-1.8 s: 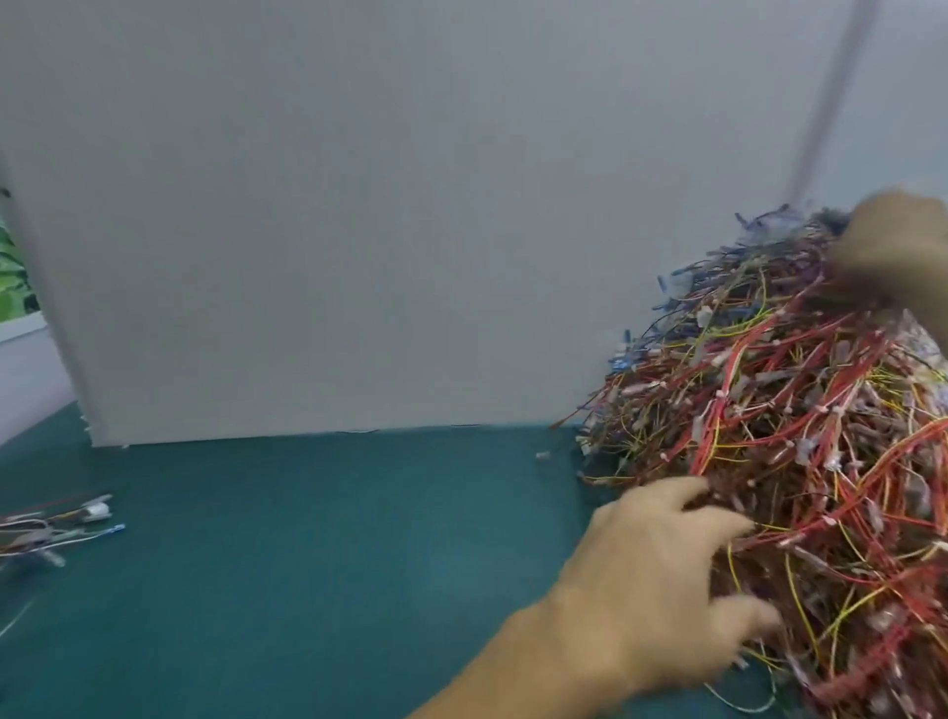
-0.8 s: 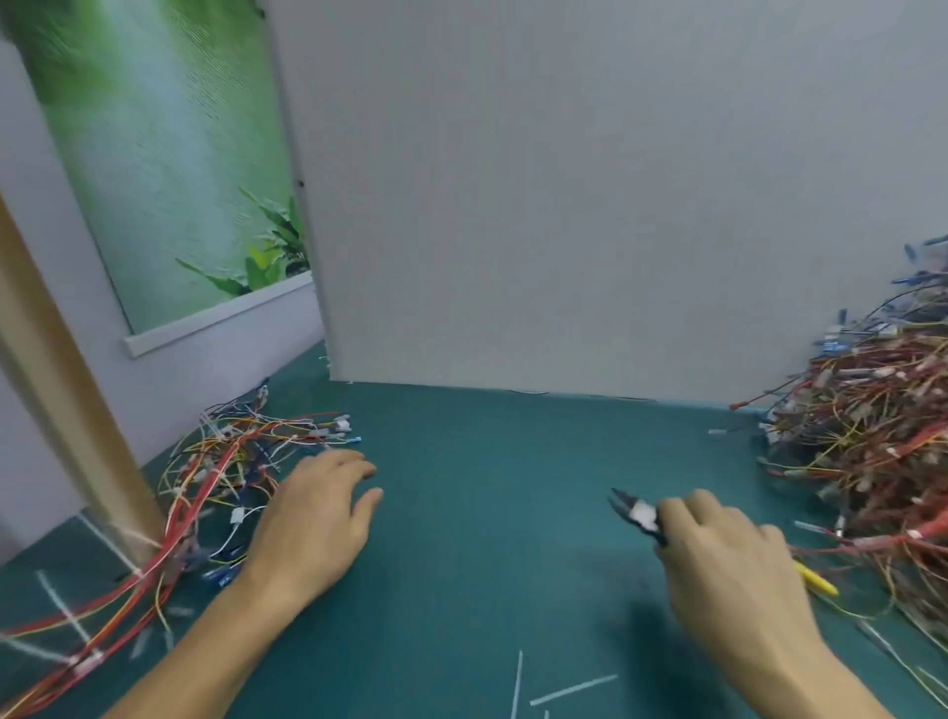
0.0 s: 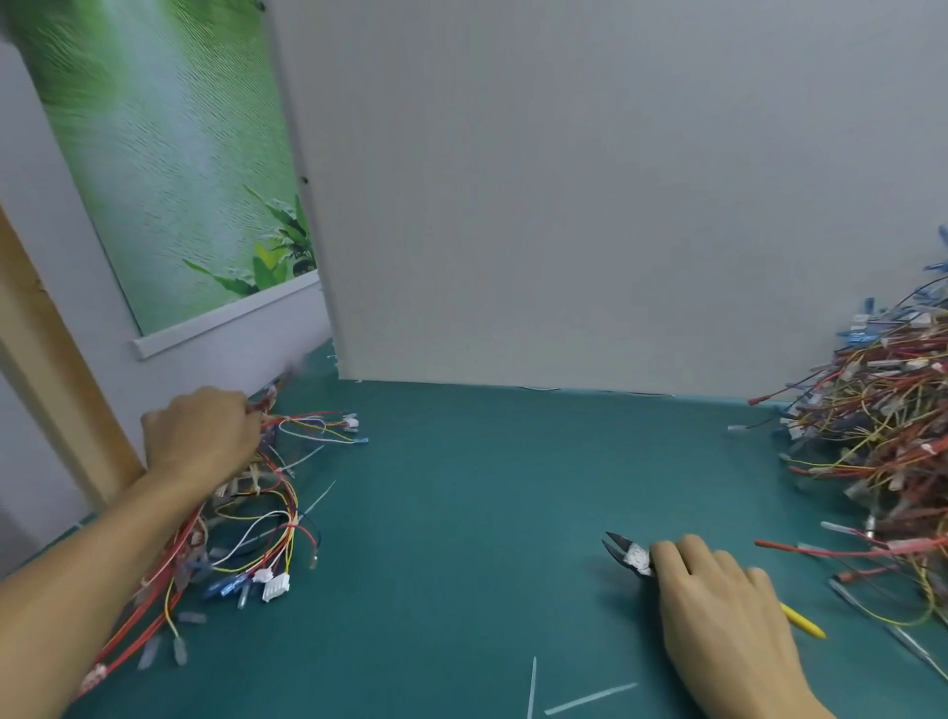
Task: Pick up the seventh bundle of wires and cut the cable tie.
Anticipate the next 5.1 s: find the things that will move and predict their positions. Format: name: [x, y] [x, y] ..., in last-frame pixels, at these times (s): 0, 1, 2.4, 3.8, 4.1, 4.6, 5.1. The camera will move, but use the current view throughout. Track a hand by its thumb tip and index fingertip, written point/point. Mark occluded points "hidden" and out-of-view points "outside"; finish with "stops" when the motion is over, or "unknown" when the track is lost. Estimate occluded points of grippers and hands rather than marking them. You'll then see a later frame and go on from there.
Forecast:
yellow-handled cutting pliers: [659, 568] [695, 534] [662, 466] [878, 337] [802, 371] [789, 432] [819, 538]
red and yellow wire bundle: hidden [411, 517] [502, 496] [664, 386] [644, 418] [605, 383] [569, 589]
tangled bunch of multicolored wires: [237, 497] [213, 504] [279, 445] [233, 453] [235, 445] stops
left hand: [254, 402]/[244, 419] [512, 523]/[538, 501] [293, 353]/[308, 376] [349, 500]/[302, 539] [435, 505]/[414, 496] [477, 319]/[481, 314] [467, 511]/[470, 498]
right hand: [710, 638]/[683, 603] [650, 519]/[675, 540] [603, 463]/[616, 454] [868, 270]/[876, 280] [763, 317]/[772, 315] [724, 404]/[740, 393] [762, 560]/[812, 550]

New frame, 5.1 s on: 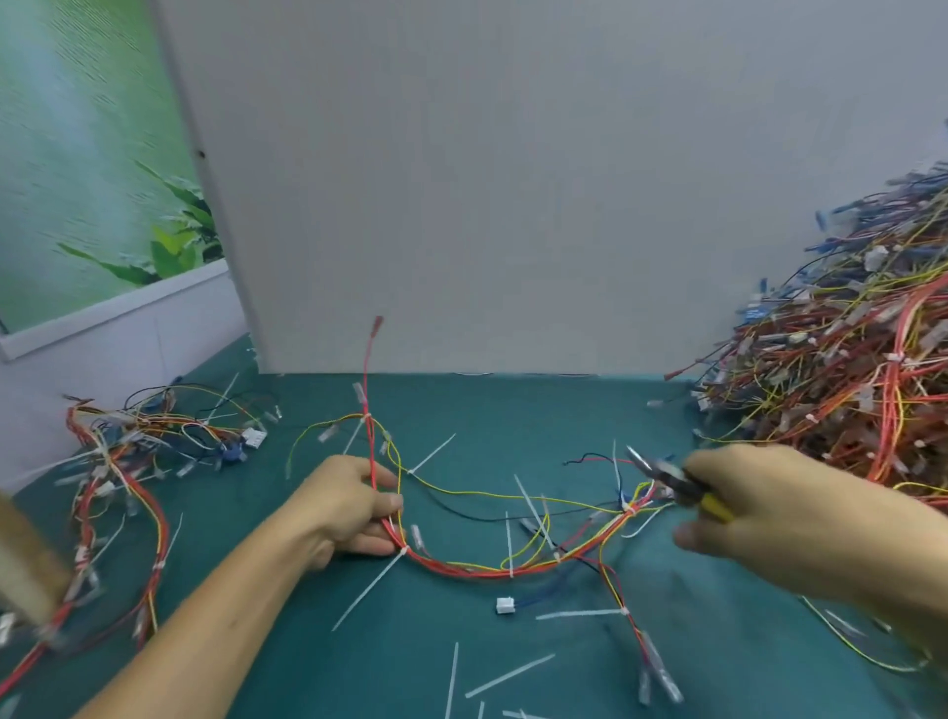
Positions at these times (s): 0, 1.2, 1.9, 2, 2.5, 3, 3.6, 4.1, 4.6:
yellow-handled cutting pliers: [711, 501] [706, 498] [841, 436] [810, 500] [679, 513] [628, 522] [735, 487] [661, 480] [809, 463]
red and yellow wire bundle: [496, 571] [505, 599] [491, 561] [482, 553] [472, 560] [485, 601] [489, 597] [489, 579] [498, 565]
left hand: [394, 503]/[396, 489] [394, 482]/[378, 512] [348, 481]/[343, 506] [335, 478]/[331, 508] [332, 482]/[332, 500] [386, 508]/[398, 478] [379, 508]/[392, 490] [371, 502]/[377, 480] [368, 493]/[343, 457]
right hand: [663, 526]/[705, 512] [672, 480]/[687, 486] [769, 394]/[769, 414] [736, 480]/[750, 501] [624, 495]/[649, 514] [586, 530]/[618, 513] [660, 466]/[687, 492] [644, 474]/[652, 462] [732, 504]/[790, 480]

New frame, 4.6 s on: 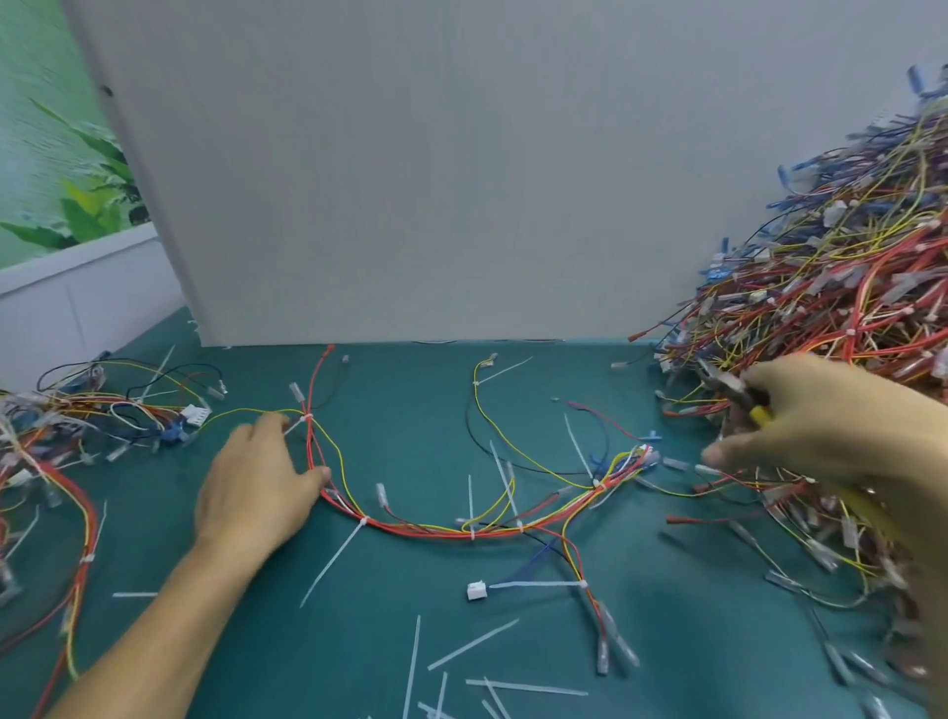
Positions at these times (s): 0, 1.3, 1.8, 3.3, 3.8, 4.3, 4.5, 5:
yellow-handled cutting pliers: [767, 418] [528, 519] [666, 425] [602, 494] [611, 502] [655, 448] [670, 436] [598, 470]
red and yellow wire bundle: [462, 534] [472, 548] [470, 545] [443, 580] [452, 567] [458, 565] [453, 562] [436, 568]
left hand: [323, 468]/[294, 432] [482, 549]/[469, 546] [463, 543]/[465, 538] [371, 465]/[391, 442] [350, 448]/[352, 437] [523, 538]/[535, 529] [540, 506]/[555, 494] [553, 459]/[541, 458]
right hand: [692, 462]/[748, 436] [499, 539]/[524, 525] [600, 421]/[622, 430] [560, 487]/[582, 487] [591, 485]/[597, 498] [612, 447]/[624, 419] [649, 425]/[633, 417] [565, 483]/[554, 463]

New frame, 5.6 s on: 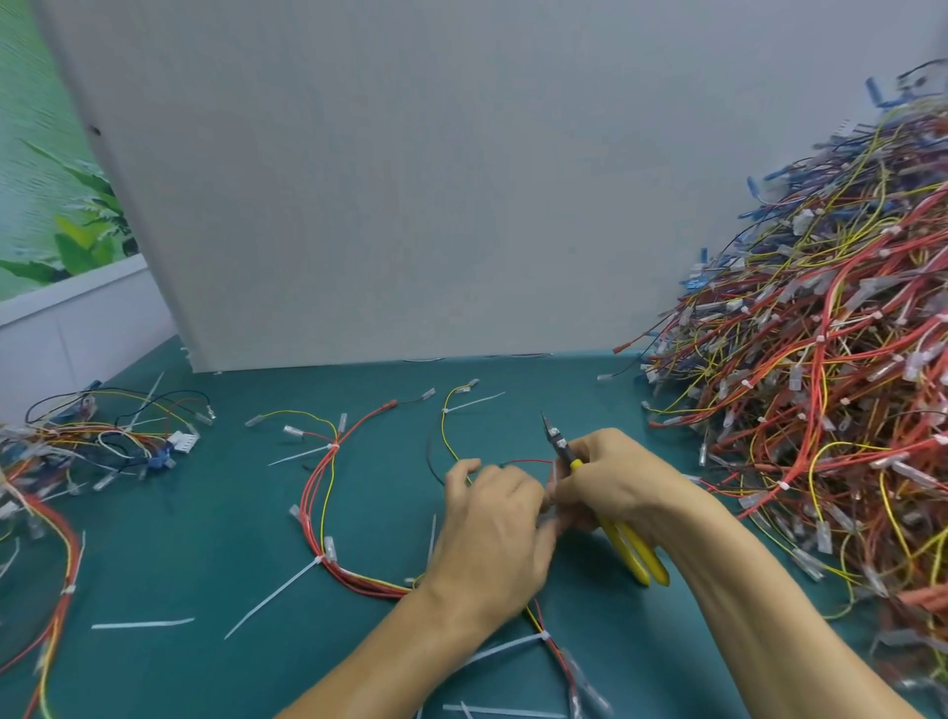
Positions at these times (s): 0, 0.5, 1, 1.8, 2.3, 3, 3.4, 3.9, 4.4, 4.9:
yellow-handled cutting pliers: [592, 489] [593, 484] [605, 483] [635, 506] [616, 513] [614, 513] [613, 516] [613, 506] [593, 586] [590, 602]
red and yellow wire bundle: [415, 590] [419, 579] [410, 583] [413, 583] [413, 583] [411, 583] [412, 584] [432, 577] [421, 582] [413, 570]
white cable tie tails: hidden hidden [549, 494] [526, 473] [525, 474] [530, 480] [531, 483] [482, 436] [446, 569] [476, 592]
left hand: [557, 522]/[544, 513] [554, 542]/[548, 538] [551, 526]/[541, 483] [534, 497]/[534, 503] [532, 492]/[532, 499] [536, 494]/[537, 505] [538, 495]/[533, 507] [496, 456]/[490, 451] [455, 588]/[489, 577] [527, 635]/[538, 588]
right hand: [554, 491]/[555, 493] [554, 481]/[560, 482] [544, 447]/[563, 487] [639, 505]/[610, 498] [617, 501]/[581, 488] [611, 500]/[594, 497] [617, 508]/[601, 505] [606, 518]/[619, 513] [612, 615]/[594, 574] [608, 612]/[599, 592]

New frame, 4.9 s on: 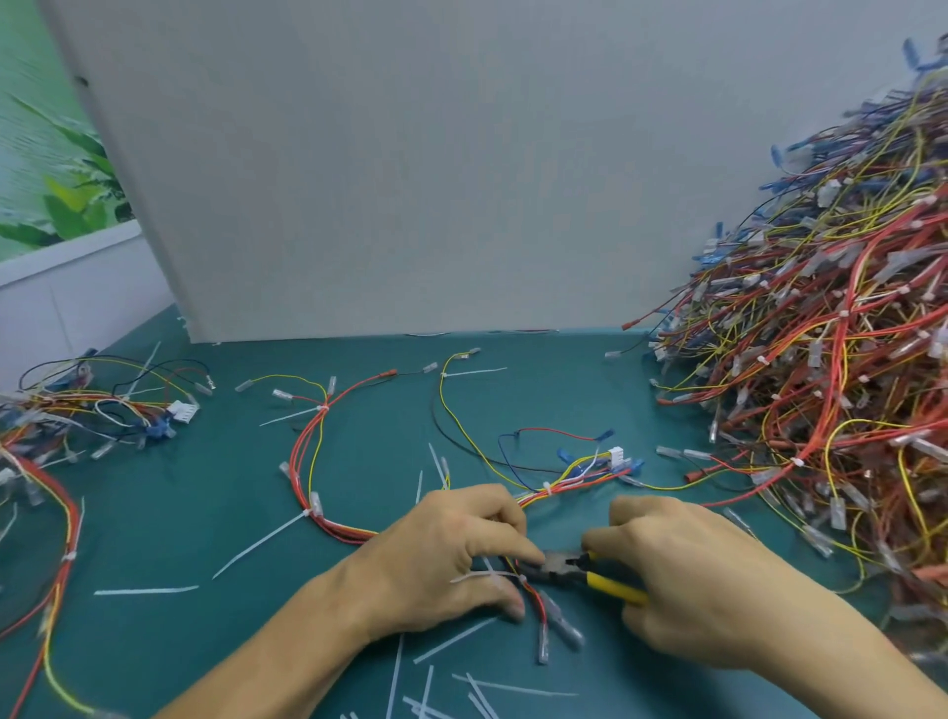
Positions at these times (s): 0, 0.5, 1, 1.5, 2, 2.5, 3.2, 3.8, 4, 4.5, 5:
yellow-handled cutting pliers: [600, 575] [636, 554] [616, 582] [608, 591] [601, 594] [600, 592] [545, 500] [547, 527] [559, 503] [575, 503] [560, 522]
white cable tie tails: [486, 563] [495, 532] [505, 535] [510, 512] [513, 513] [507, 508] [411, 442] [440, 480] [435, 485] [448, 500] [445, 481]
left hand: [538, 606]/[548, 560] [526, 556]/[535, 549] [521, 552]/[531, 539] [526, 541]/[526, 540] [529, 546]/[526, 544] [522, 541]/[518, 539] [416, 471]/[434, 484] [457, 500]/[456, 515] [452, 503]/[457, 512] [450, 537]/[482, 482] [464, 503]/[451, 519]
right hand: [618, 584]/[610, 565] [649, 575]/[653, 555] [629, 598]/[601, 550] [614, 603]/[613, 578] [617, 605]/[612, 578] [615, 601]/[616, 587] [550, 496]/[550, 496] [566, 510]/[548, 507] [573, 494]/[562, 487] [593, 491]/[581, 481] [587, 504]/[597, 505]

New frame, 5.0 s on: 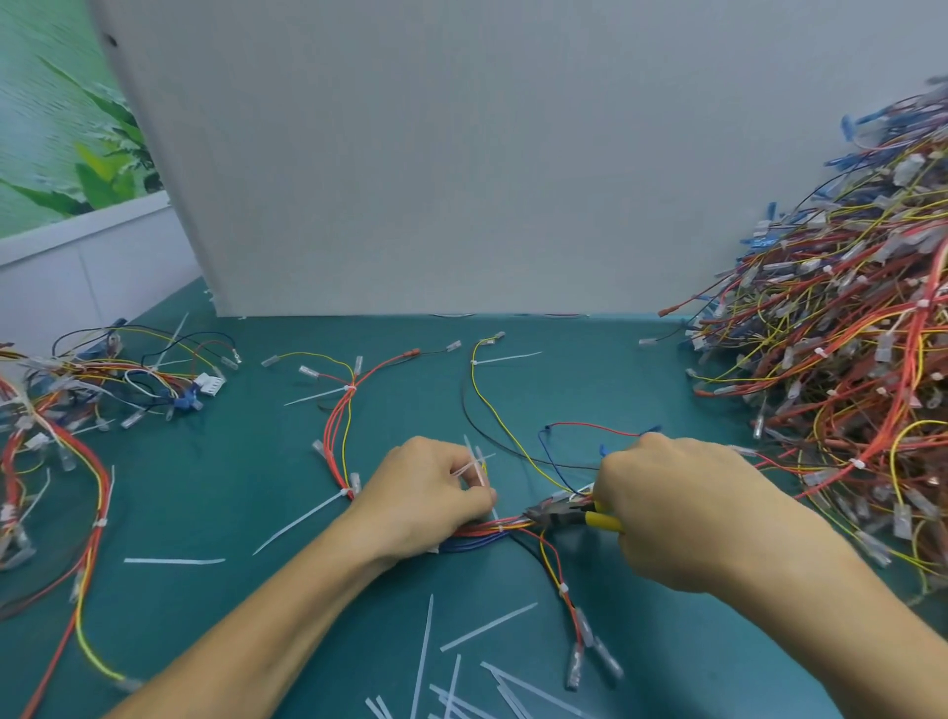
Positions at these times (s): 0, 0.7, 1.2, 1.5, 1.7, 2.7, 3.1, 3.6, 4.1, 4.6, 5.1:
yellow-handled cutting pliers: [595, 514] [574, 510] [599, 525] [581, 498] [576, 509] [574, 518] [572, 519] [556, 510] [512, 450] [543, 431] [552, 476]
red and yellow wire bundle: [447, 531] [445, 529] [448, 532] [446, 532] [446, 531] [446, 533] [448, 533] [447, 532] [446, 532] [452, 512] [470, 515]
white cable tie tails: [472, 465] [464, 463] [466, 470] [465, 467] [465, 466] [465, 470] [465, 469] [391, 422] [402, 403] [429, 427] [437, 471]
left hand: [492, 489]/[479, 504] [493, 487]/[477, 504] [494, 493]/[483, 510] [492, 490]/[481, 506] [493, 489]/[482, 504] [494, 495]/[485, 508] [493, 491]/[484, 505] [402, 417]/[417, 428] [413, 414]/[437, 428] [462, 428]/[433, 465] [472, 476]/[482, 481]
right hand: [624, 497]/[638, 499] [593, 495]/[578, 488] [627, 501]/[614, 493] [602, 485]/[591, 479] [593, 489]/[582, 485] [606, 498]/[598, 504] [605, 499]/[594, 503] [543, 513]/[572, 517] [475, 458]/[492, 462] [486, 451]/[504, 435] [535, 506]/[521, 479]

